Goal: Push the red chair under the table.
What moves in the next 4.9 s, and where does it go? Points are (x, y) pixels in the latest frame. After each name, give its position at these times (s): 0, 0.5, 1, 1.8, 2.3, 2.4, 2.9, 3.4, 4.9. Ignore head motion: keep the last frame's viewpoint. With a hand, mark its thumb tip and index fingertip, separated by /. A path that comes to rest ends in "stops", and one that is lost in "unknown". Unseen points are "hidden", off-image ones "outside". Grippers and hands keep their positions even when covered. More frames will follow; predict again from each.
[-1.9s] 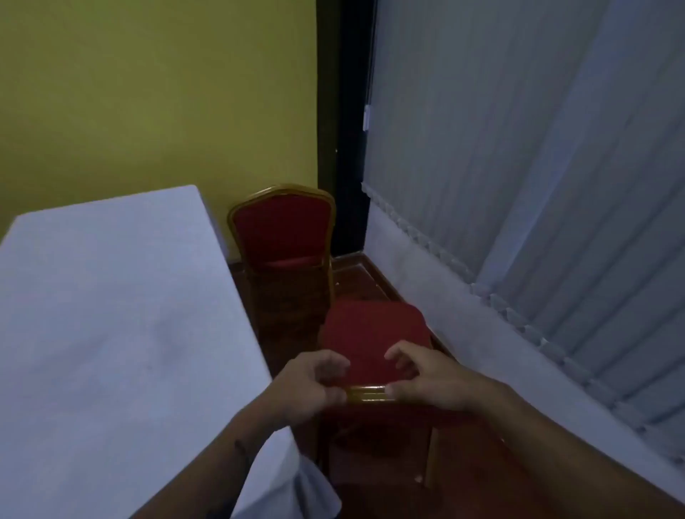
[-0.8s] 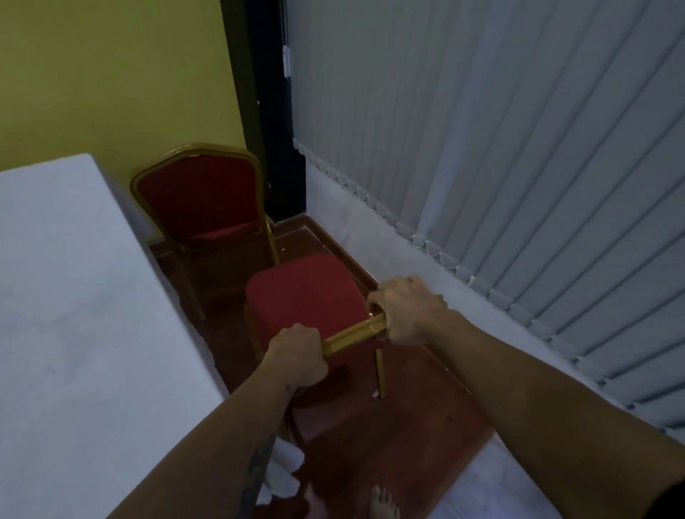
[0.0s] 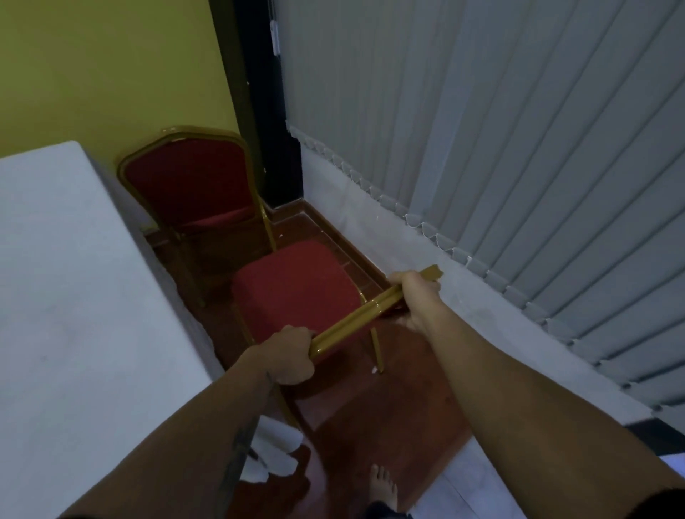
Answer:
red chair with gold frame: (326, 316) (316, 315) (322, 297) (293, 301) (266, 287) (263, 286) (253, 275) (242, 271) (212, 249)
left hand: (309, 368)/(315, 347) (342, 355)/(340, 348) (375, 315)/(370, 315) (360, 299)/(344, 301) (327, 280)/(314, 285) (326, 275)/(313, 281) (307, 254)/(298, 258) (306, 246)/(287, 261) (186, 143)/(178, 143)
right hand: (387, 283)/(398, 286) (398, 257)/(399, 254) (378, 216)/(376, 216) (325, 218)/(318, 220) (290, 210)/(282, 201) (287, 206)/(279, 198) (263, 192)/(255, 184) (245, 188)/(246, 188) (227, 145)/(201, 144)

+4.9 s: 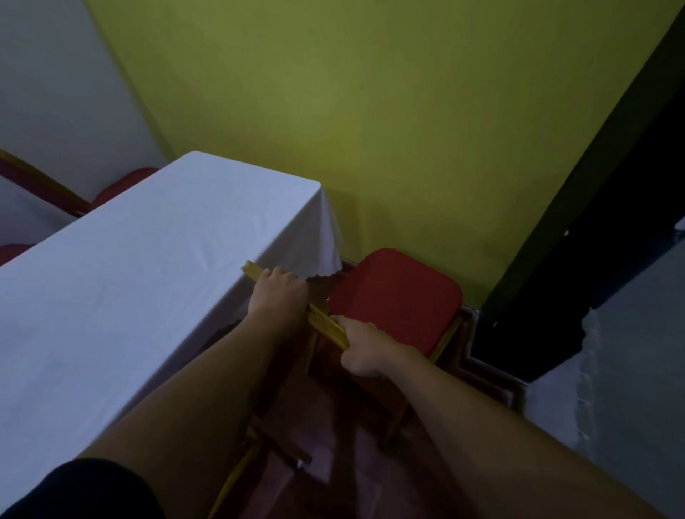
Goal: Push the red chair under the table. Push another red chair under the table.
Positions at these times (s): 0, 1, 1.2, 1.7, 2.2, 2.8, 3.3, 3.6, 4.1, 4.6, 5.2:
red chair with gold frame: (364, 321) (379, 346) (375, 346) (376, 355) (368, 359) (332, 347) (315, 324) (312, 315) (306, 316) (300, 310) (300, 310)
left hand: (302, 307)/(296, 298) (298, 395)/(318, 375) (301, 394)/(309, 383) (330, 423)/(330, 406) (379, 447)/(377, 426) (395, 409)/(380, 392) (365, 357)/(354, 348) (355, 339)/(347, 332) (339, 352)/(336, 332) (21, 489)/(63, 444) unknown
right hand: (347, 354)/(331, 314) (467, 405)/(476, 376) (420, 385)/(430, 384) (413, 395)/(436, 383) (453, 375)/(455, 369) (415, 313)/(418, 312) (382, 275)/(382, 272) (371, 263)/(374, 259) (371, 254)/(399, 245) (212, 303)/(236, 267) outside

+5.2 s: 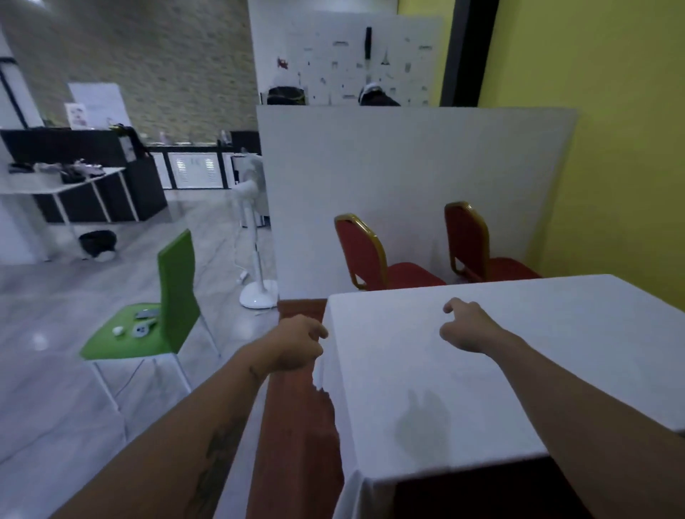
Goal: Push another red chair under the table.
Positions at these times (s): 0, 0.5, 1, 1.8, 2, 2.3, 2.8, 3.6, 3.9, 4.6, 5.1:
red chair with gold frame and white-wrapped legs: (380, 268) (380, 268) (380, 268) (377, 264) (381, 263) (384, 263) (392, 274) (408, 294) (406, 300) (413, 315) (420, 317)
left hand: (311, 350)/(327, 337) (280, 250)/(288, 250) (315, 208)/(316, 210) (356, 215)/(357, 224) (358, 215)/(358, 221) (354, 212)/(357, 216) (363, 213)/(365, 214) (387, 215)/(390, 216) (389, 215)/(390, 214) (403, 219)/(408, 225) (406, 216)/(408, 219)
right hand: (447, 331)/(445, 312) (366, 261)/(371, 252) (362, 229)/(365, 226) (364, 237)/(366, 238) (366, 236)/(366, 235) (358, 230)/(359, 231) (350, 228)/(350, 224) (362, 228)/(368, 234) (362, 228)/(367, 234) (367, 230)/(374, 238) (373, 229)/(379, 236)

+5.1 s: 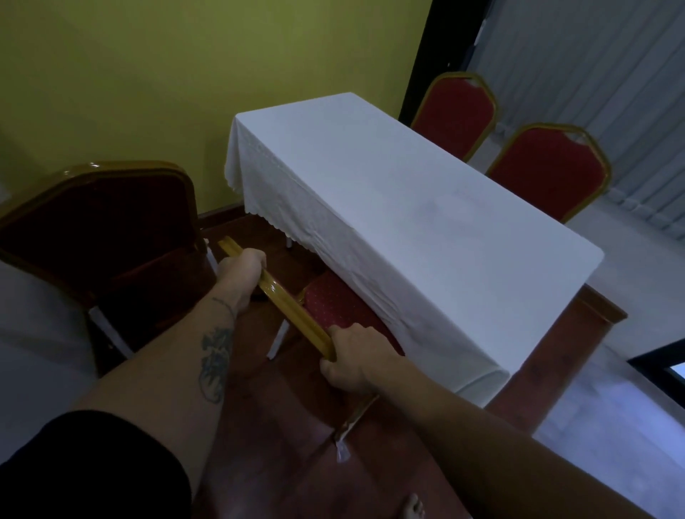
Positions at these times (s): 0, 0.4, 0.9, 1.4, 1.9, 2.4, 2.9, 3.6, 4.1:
red chair with gold frame and white-wrapped legs: (316, 316) (308, 321) (318, 318) (289, 301) stops
red chair with gold frame and white-wrapped legs: (118, 246) (118, 246) (118, 246) (118, 246) (124, 234) (127, 238) (140, 245) (185, 241) (196, 241)
left hand: (268, 267)/(265, 268) (251, 282)/(249, 281) (265, 257)/(263, 264) (220, 224)/(222, 237) (56, 202)/(44, 198) (52, 195)/(70, 199) (53, 209)/(61, 208) (54, 211)/(31, 209) (103, 185)/(42, 204)
right hand: (320, 359)/(332, 339) (308, 379)/(320, 359) (320, 364)/(335, 344) (272, 266)/(278, 252) (180, 188)/(170, 168) (128, 189)/(121, 163) (143, 192)/(140, 174) (131, 215)/(144, 199) (154, 222)/(162, 213)

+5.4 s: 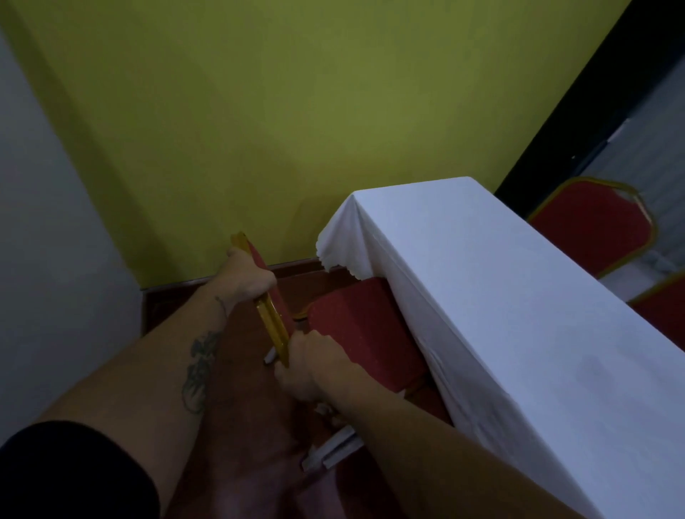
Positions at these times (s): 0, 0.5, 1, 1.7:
red chair with gold frame and white-wrapped legs: (316, 326) (340, 296) (343, 315) (369, 325)
left hand: (272, 280)/(228, 255) (303, 250)/(277, 237) (306, 256)/(287, 241) (331, 287)/(319, 294)
right hand: (276, 359)/(296, 345) (307, 317)/(322, 306) (345, 385)/(355, 363) (381, 407)/(391, 401)

